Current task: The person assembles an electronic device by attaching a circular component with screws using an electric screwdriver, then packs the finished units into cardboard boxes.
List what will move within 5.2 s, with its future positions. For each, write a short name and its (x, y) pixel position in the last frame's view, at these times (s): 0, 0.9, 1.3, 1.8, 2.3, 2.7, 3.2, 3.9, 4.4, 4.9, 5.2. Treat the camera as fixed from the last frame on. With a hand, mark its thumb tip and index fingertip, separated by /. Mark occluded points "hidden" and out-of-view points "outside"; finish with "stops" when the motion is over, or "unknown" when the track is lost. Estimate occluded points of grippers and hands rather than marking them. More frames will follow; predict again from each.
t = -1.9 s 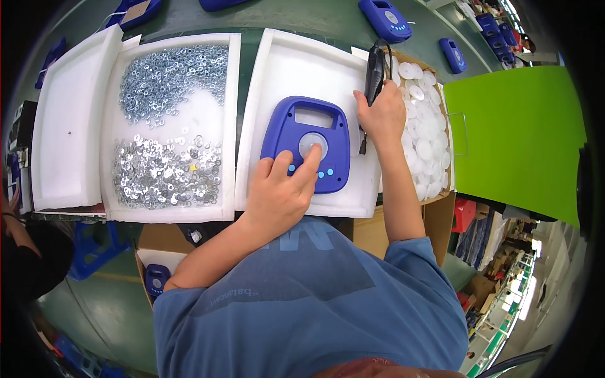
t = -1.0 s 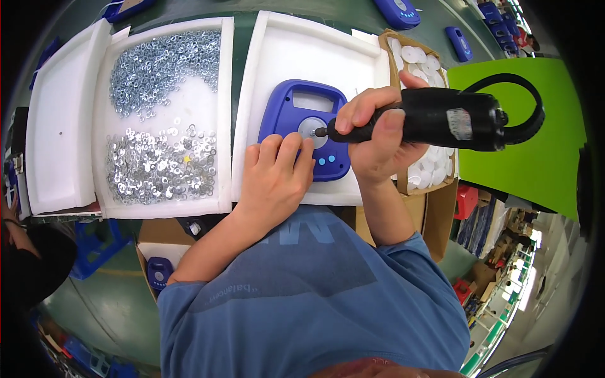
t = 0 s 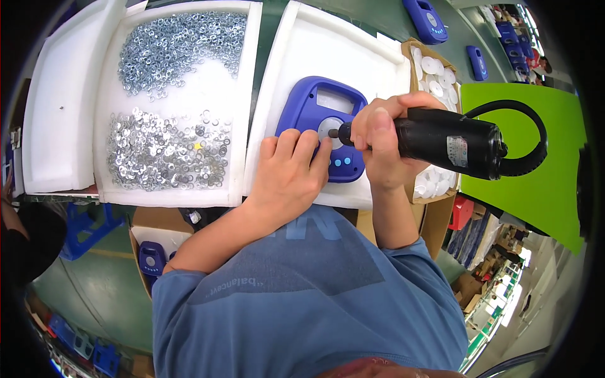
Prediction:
black electric screwdriver: (425, 140) (395, 83) (405, 83) stops
blue plastic device panel: (323, 129) (322, 124) (330, 120) (332, 117) (344, 112) (349, 111) (381, 118) (389, 92) hidden outside outside
left hand: (316, 163)/(329, 141) (294, 174)/(310, 154) (312, 171)/(329, 150) (303, 152)/(324, 138) (318, 134)/(342, 120) (327, 132)/(354, 117) (354, 115)/(377, 86) (383, 82)/(383, 58) outside outside outside
right hand: (376, 111)/(407, 91) (388, 87)/(408, 84) (351, 172)/(357, 153) (358, 164)/(362, 145) (366, 152)/(371, 128) (368, 142)/(369, 121) (390, 119)/(396, 93) (409, 125)/(442, 104) (397, 149)/(415, 136) (389, 156)/(403, 145) (441, 151)/(451, 146)

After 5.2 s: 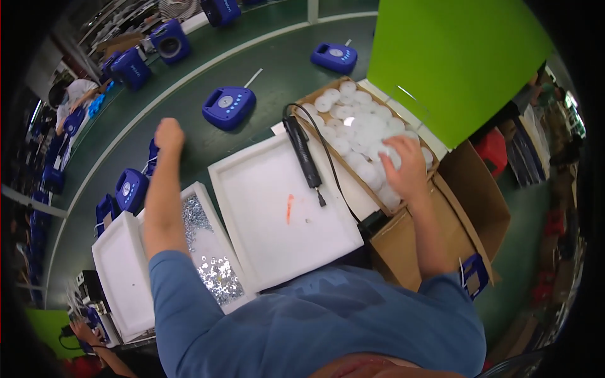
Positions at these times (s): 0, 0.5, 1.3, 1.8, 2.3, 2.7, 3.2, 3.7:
blue plastic device panel: (154, 156) (256, 153) (285, 227) (288, 226) (297, 225) (301, 228) (303, 232) (301, 224)
left hand: (171, 129)/(167, 128) (213, 156)/(208, 148) (263, 253)/(247, 245) (288, 249)/(273, 238) (306, 254)/(288, 238) (304, 258)/(291, 238) (298, 260)/(291, 239) (301, 249)/(292, 243)
right hand: (380, 155)/(382, 142) (348, 114)/(340, 104) (288, 215)/(281, 212) (300, 210)/(285, 210) (308, 216)/(287, 220) (311, 219)/(288, 222) (312, 223)/(290, 221) (278, 213)/(262, 214)

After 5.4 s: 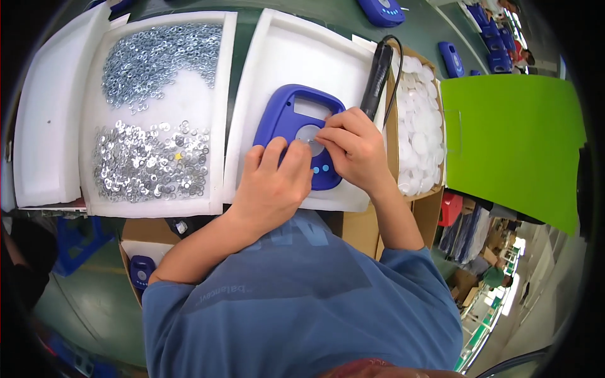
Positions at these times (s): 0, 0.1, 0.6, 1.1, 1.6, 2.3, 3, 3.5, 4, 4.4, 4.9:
black electric screwdriver: (376, 81) (376, 81) (376, 81) (376, 81) (377, 84) (418, 157) (397, 141) (439, 137) (371, 76) (382, 81) (382, 81)
blue plastic device panel: (302, 136) (303, 137) (303, 137) (301, 137) (305, 137) (303, 137) (302, 137) (304, 137) (310, 138) (322, 135) (324, 131)
translucent white plastic disc: (309, 140) (310, 140) (310, 141) (310, 141) (307, 139) (311, 140) (310, 140) (312, 140) (300, 136) (310, 129) (309, 123)
small metal nut: (315, 140) (313, 143) (311, 141) (311, 141) (311, 141) (311, 141) (311, 141) (311, 141) (311, 141) (320, 129) (322, 124)
left hand: (302, 173)/(308, 150) (302, 171)/(304, 151) (302, 171)/(303, 150) (299, 173)/(305, 150) (298, 171)/(302, 149) (298, 173)/(306, 149) (297, 173)/(303, 159) (297, 174)/(303, 156) (271, 188)/(282, 155) (276, 182)/(294, 148) (271, 163)/(307, 141)
right hand: (327, 137)/(327, 134) (326, 144)/(323, 139) (330, 155)/(326, 145) (334, 115)/(337, 113) (369, 81)/(388, 83) (438, 191)/(426, 97) (381, 144)/(387, 104) (453, 136)/(437, 75) (364, 60)/(380, 71) (330, 191)/(339, 163) (333, 175)/(347, 151)

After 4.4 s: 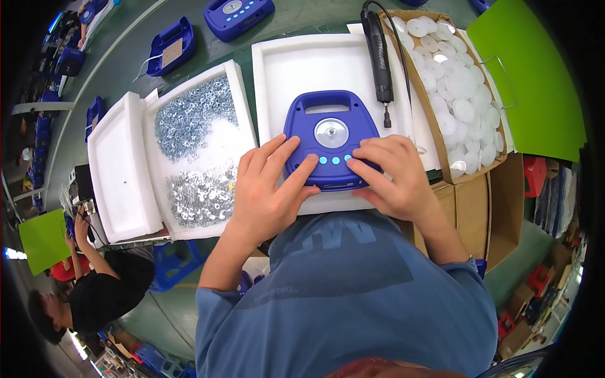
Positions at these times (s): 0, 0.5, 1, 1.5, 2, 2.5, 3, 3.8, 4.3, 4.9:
blue plastic device panel: (331, 138) (329, 135) (329, 133) (331, 138) (346, 153) (343, 167) (327, 61) (119, 75) (159, 62) (159, 62)
blue plastic device panel: (171, 48) (171, 48) (171, 48) (171, 48) (171, 48) (171, 48) (171, 48) (171, 48) (214, 7) (511, 187)
translucent white plastic disc: (332, 133) (329, 126) (329, 125) (329, 127) (335, 136) (341, 147) hidden hidden (146, 58) (146, 58)
left hand: (310, 191)/(311, 159) (299, 176)/(315, 150) (303, 175)/(322, 149) (318, 159)/(333, 132) (316, 164)/(323, 125) (308, 178)/(320, 148) (325, 72)/(324, 38) (154, 47)/(151, 46) (209, 5)/(201, 2) (295, 50)/(305, 52)
right hand: (363, 188)/(358, 160) (366, 171)/(360, 145) (367, 168)/(354, 147) (367, 152)/(356, 130) (358, 152)/(354, 124) (361, 166)/(360, 148) (422, 139)/(440, 110) (386, 155)/(395, 134) (446, 138)/(459, 126) (437, 31)/(450, 34)

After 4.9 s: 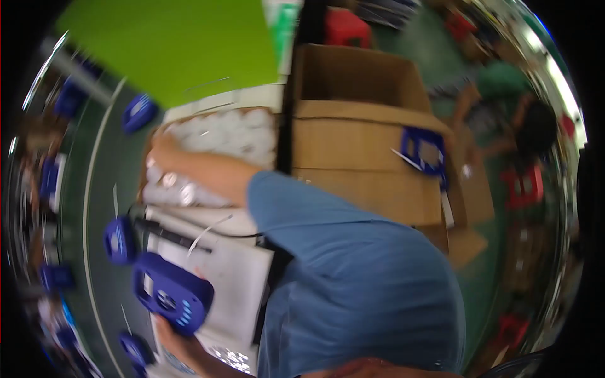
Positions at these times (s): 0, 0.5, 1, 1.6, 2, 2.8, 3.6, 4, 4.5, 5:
blue plastic device panel: (172, 294) (215, 291) (223, 292) (222, 299) (235, 301) (219, 292) (222, 285) (227, 278) (228, 279) (223, 281)
translucent white plastic disc: hidden hidden (137, 209) (196, 275) (204, 277) (210, 260) (219, 288) stops
left hand: (145, 290)/(151, 277) (183, 302)/(188, 305) (205, 304)/(187, 305) (246, 306)/(198, 303) (239, 306)/(193, 302) (256, 303)/(202, 309) (258, 304)/(211, 304) (257, 297)/(225, 295) stops
right hand: (177, 126)/(183, 111) (159, 158)/(159, 154) (134, 198)/(131, 195) (189, 270)/(186, 265) (199, 270)/(196, 267) (203, 254)/(199, 250) (225, 268)/(212, 277) (230, 271)/(217, 278) (216, 246)/(203, 253) (171, 196)/(165, 191)

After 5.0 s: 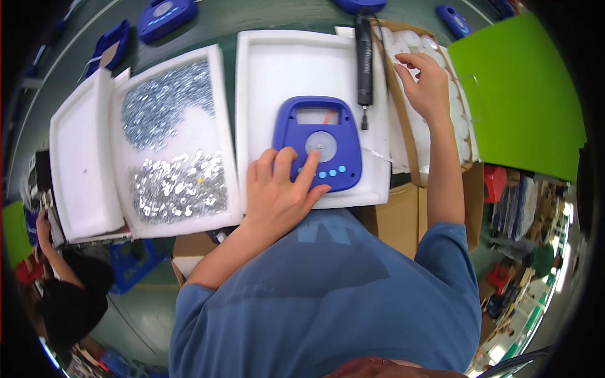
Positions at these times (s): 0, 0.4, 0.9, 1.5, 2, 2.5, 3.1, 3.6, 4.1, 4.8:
black electric screwdriver: (364, 61) (364, 61) (364, 61) (364, 61) (364, 61) (364, 61) (364, 61) (364, 61) (366, 60) (400, 119)
blue plastic device panel: (318, 144) (321, 148) (320, 146) (322, 158) (323, 154) (318, 143) stops
small metal washer: hidden hidden hidden hidden (187, 130) (324, 140) (323, 147) (323, 147) (323, 147) hidden
left hand: (320, 189)/(315, 157) (326, 187)/(320, 156) (332, 185)/(319, 155) (335, 185)/(323, 151) (337, 188)/(326, 154) (322, 185)/(319, 157) stops
right hand: (398, 67)/(398, 58) (241, 86)/(235, 82) (203, 87)/(201, 86) (193, 141)/(191, 140) (199, 123)/(191, 124) (333, 135)/(328, 133) (339, 138)/(335, 135) (331, 142)/(328, 139) (354, 63)/(377, 57) (393, 152)/(389, 67)

